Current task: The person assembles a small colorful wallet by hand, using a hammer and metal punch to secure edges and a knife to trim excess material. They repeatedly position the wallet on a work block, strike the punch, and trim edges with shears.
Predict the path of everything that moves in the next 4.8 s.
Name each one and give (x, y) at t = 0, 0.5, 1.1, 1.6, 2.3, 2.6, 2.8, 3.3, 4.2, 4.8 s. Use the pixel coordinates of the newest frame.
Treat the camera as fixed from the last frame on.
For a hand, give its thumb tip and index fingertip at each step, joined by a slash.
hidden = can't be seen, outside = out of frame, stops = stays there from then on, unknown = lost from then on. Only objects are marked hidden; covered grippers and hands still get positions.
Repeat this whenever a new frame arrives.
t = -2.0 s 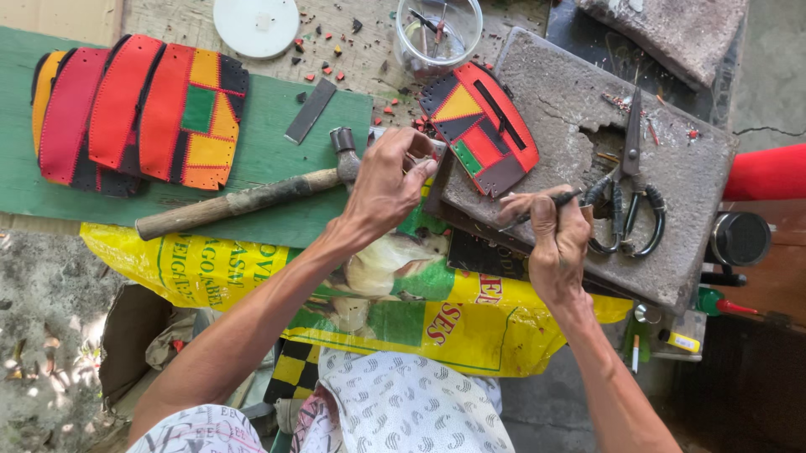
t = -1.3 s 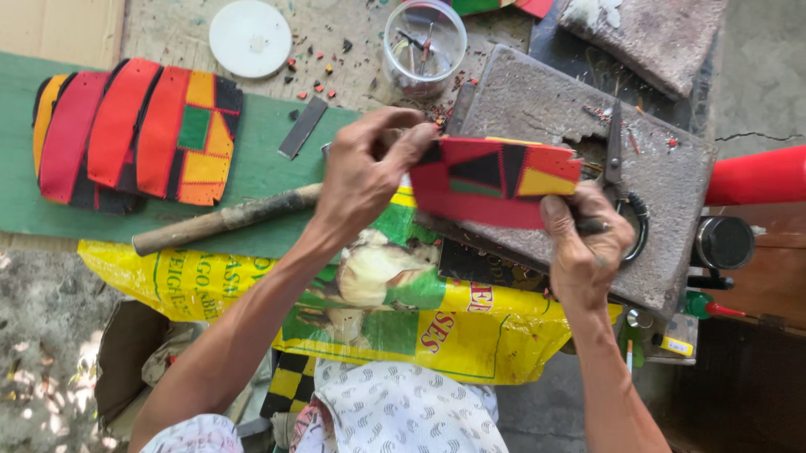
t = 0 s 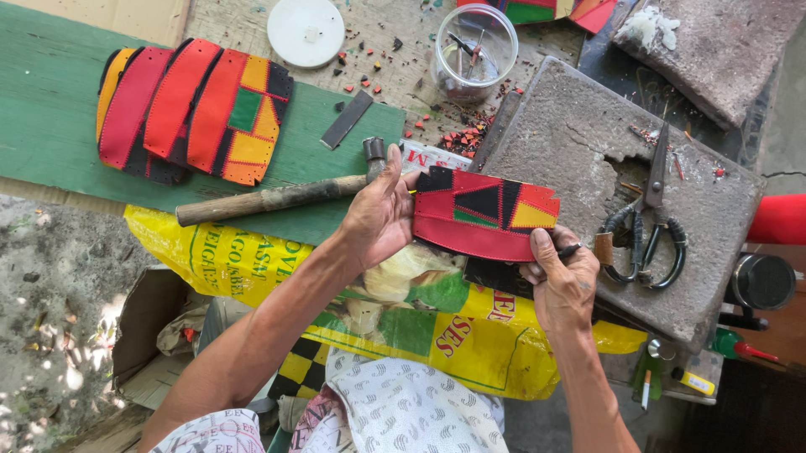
red patchwork leather wallet panel with slot: (484, 215) (484, 216) (566, 171) (556, 168) (553, 166) stops
slim black metal punch: (564, 253) (561, 255) (610, 252) (511, 230) (560, 199) (574, 193) (575, 187) (586, 185) (544, 179) (543, 179)
left hand: (388, 151)/(448, 175) (443, 206)/(453, 183) (495, 157)/(483, 123) (517, 166)/(539, 156) (488, 196)/(519, 173) (486, 188)/(521, 171) (487, 187)/(520, 171) (484, 187)/(519, 169) (488, 189)/(510, 176) (489, 193)/(508, 178)
right hand: (541, 235)/(560, 251) (535, 236)/(540, 243) (584, 225)/(603, 208) (515, 234)/(515, 191) (534, 209)/(533, 183) (594, 178)/(567, 185) (551, 194)/(563, 181) (572, 187)/(567, 176) (530, 175)/(531, 180) (531, 175)/(532, 177)

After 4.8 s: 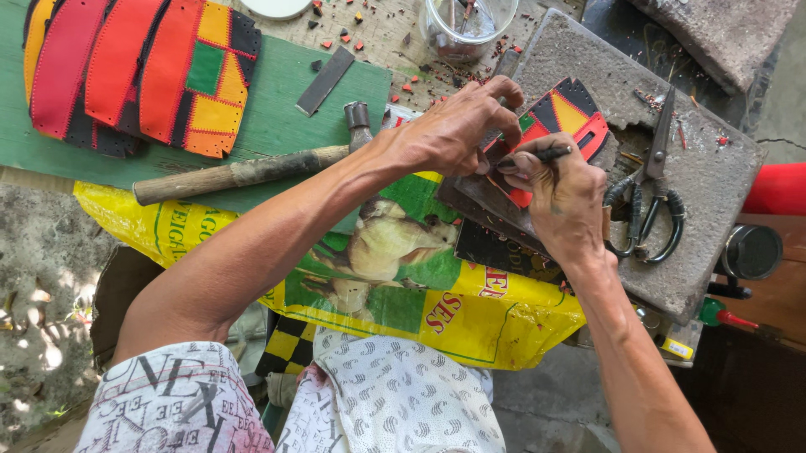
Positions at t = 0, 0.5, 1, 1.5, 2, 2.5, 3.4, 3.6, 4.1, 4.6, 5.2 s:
red patchwork leather wallet panel with slot: (549, 138) (566, 149) stops
wooden-handled ball-peen hammer: (257, 170) (257, 170) (263, 178) (400, 144) (581, 134) hidden (449, 132) (454, 131) (521, 161) (510, 173) (483, 167)
left hand: (478, 171)/(498, 155) (394, 146)/(412, 103) (329, 180)/(314, 153) (426, 151)/(393, 150) (552, 138)/(519, 121) (619, 110)/(645, 73) (468, 134)/(439, 114) (472, 138)/(444, 116) (516, 169)/(487, 151) (506, 172)/(476, 155) (472, 162)/(448, 160)
right hand: (523, 153)/(524, 154) (516, 156)/(520, 160) (510, 158)/(517, 161) (501, 159)/(513, 157) (508, 162)/(514, 158) (513, 157)/(512, 150) (518, 154)/(527, 162) (516, 154)/(525, 162) (508, 163)/(515, 158) (509, 162)/(524, 177) (504, 160)/(520, 151)

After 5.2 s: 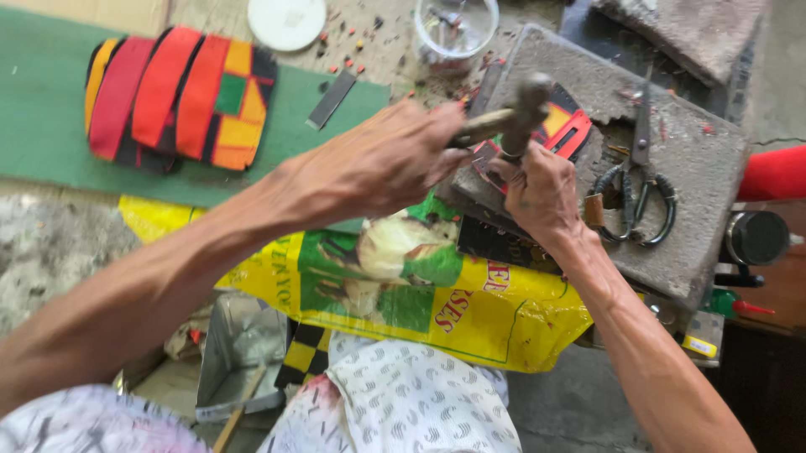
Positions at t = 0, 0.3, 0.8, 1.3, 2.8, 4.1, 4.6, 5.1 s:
wooden-handled ball-peen hammer: (453, 136) (429, 144) (416, 140) (416, 145) (549, 44) (432, 143) (437, 139) (522, 92)
slim black metal punch: (511, 159) (508, 131) (527, 134) (520, 142) hidden (519, 141) (513, 153) (514, 154)
left hand: (455, 148)/(435, 149) (442, 159)/(419, 156) (424, 162)/(409, 151) (413, 161)/(406, 144) (533, 97)/(521, 76) (434, 159)/(425, 139) (445, 152)/(426, 139) (506, 133)/(478, 112)
right hand: (493, 155)/(507, 145) (500, 137)/(501, 137) (513, 137)/(514, 143) (507, 138)/(510, 146) (517, 150)/(507, 134) (506, 139)/(511, 145) (496, 149)/(505, 150) (504, 147)/(520, 155)

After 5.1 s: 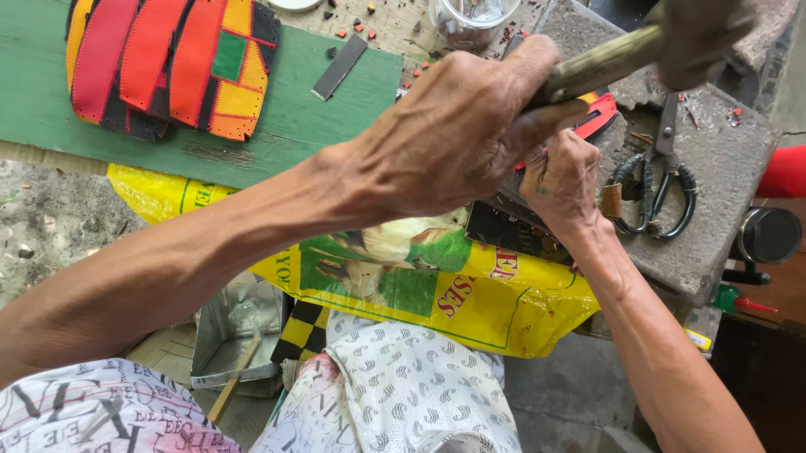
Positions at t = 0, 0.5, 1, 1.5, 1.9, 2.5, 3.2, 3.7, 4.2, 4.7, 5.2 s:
red patchwork leather wallet panel with slot: (589, 116) (589, 116) (589, 116) (555, 105) (559, 99) (553, 101) stops
wooden-handled ball-peen hammer: (560, 79) (493, 105) (454, 120) (469, 111) (475, 108) (475, 104) (482, 101) (507, 69) (515, 128) (550, 73) (463, 121)
slim black metal punch: (534, 143) (535, 144) (536, 145) (566, 146) (559, 153) (545, 150) (538, 147) (539, 142) (540, 145) (534, 144) (535, 141)
left hand: (539, 124)/(509, 100) (593, 63)/(601, 35) (469, 129)/(452, 122) (501, 139)/(474, 95) (497, 135)/(483, 98) (497, 134)/(482, 91) (496, 133)/(482, 93) (524, 95)/(498, 87) (528, 143)/(492, 128) (546, 104)/(523, 94) (474, 142)/(448, 142)
right hand: (523, 135)/(538, 143) (529, 133)/(529, 124) (516, 139)/(527, 139) (556, 138)/(556, 145) (544, 148)/(548, 151) (523, 146)/(534, 144) (517, 145)/(531, 149) (516, 144)/(528, 149) (514, 145)/(531, 137) (515, 148)/(527, 149) (519, 150)/(527, 150)

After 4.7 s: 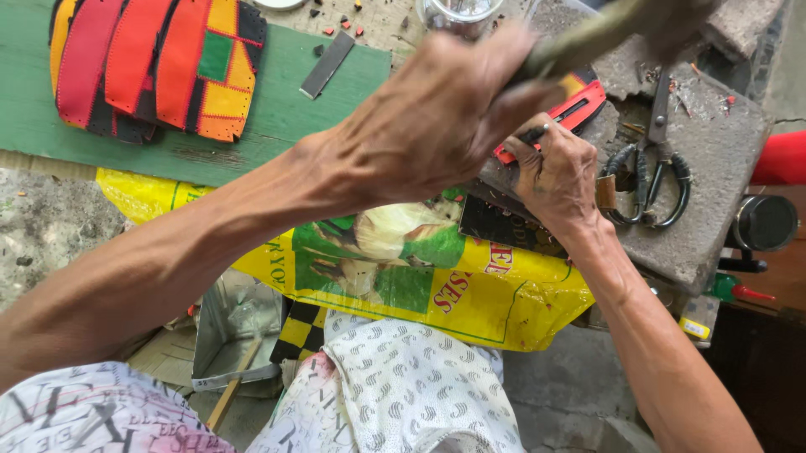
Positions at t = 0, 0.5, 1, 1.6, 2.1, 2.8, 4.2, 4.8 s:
wooden-handled ball-peen hammer: (542, 60) (456, 112) (453, 135) (458, 128) (454, 131) (451, 130) (488, 124) (522, 82)
slim black metal punch: (529, 136) (530, 133) (551, 138) (544, 137) (536, 142) (545, 136) (541, 144) (536, 139)
left hand: (538, 93)/(514, 84) (467, 135)/(440, 135) (445, 157)/(433, 141) (451, 157)/(438, 137) (450, 155)/(439, 137) (450, 159)/(439, 137) (507, 153)/(478, 128) (531, 121)/(492, 105)
right hand: (510, 140)/(521, 141) (513, 142)/(521, 142) (537, 133)/(540, 140) (524, 137)/(530, 141) (519, 143)/(524, 138) (527, 133)/(534, 135) (520, 144)/(525, 137) (517, 145)/(529, 143)

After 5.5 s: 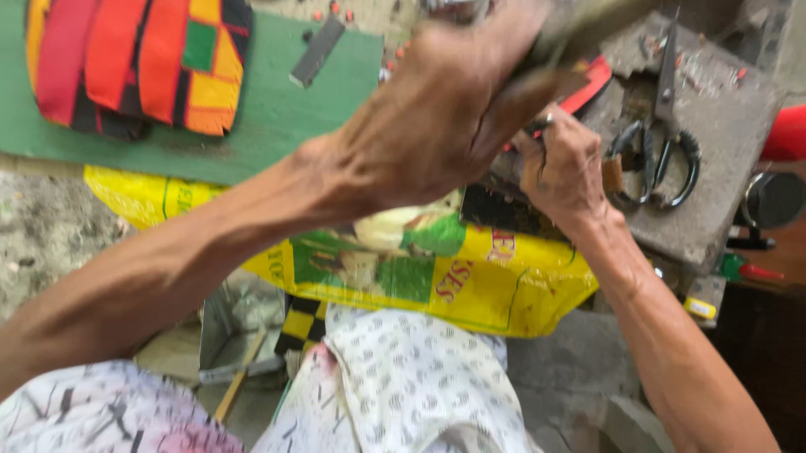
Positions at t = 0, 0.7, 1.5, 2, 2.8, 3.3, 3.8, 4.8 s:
red patchwork leather wallet panel with slot: (577, 91) (531, 129) (499, 178) (544, 64) (540, 117) (540, 149) (531, 148) (525, 131)
wooden-handled ball-peen hammer: (548, 53) (304, 177) (310, 147) stops
slim black metal punch: (534, 127) (613, 97) (554, 146) (616, 121) (607, 147) (628, 146) (606, 112) outside
left hand: (543, 112)/(506, 92) (395, 179)/(383, 106) (449, 42)/(494, 95) (512, 101)/(534, 52) (476, 93)/(468, 83) outside outside (519, 69)/(508, 35)
right hand: (519, 133)/(522, 125) (617, 83)/(596, 114) (536, 117)/(533, 99) (630, 101)/(618, 107) (585, 139)/(590, 128) (593, 157)/(621, 134) (596, 128)/(608, 102) (556, 74)/(543, 68)

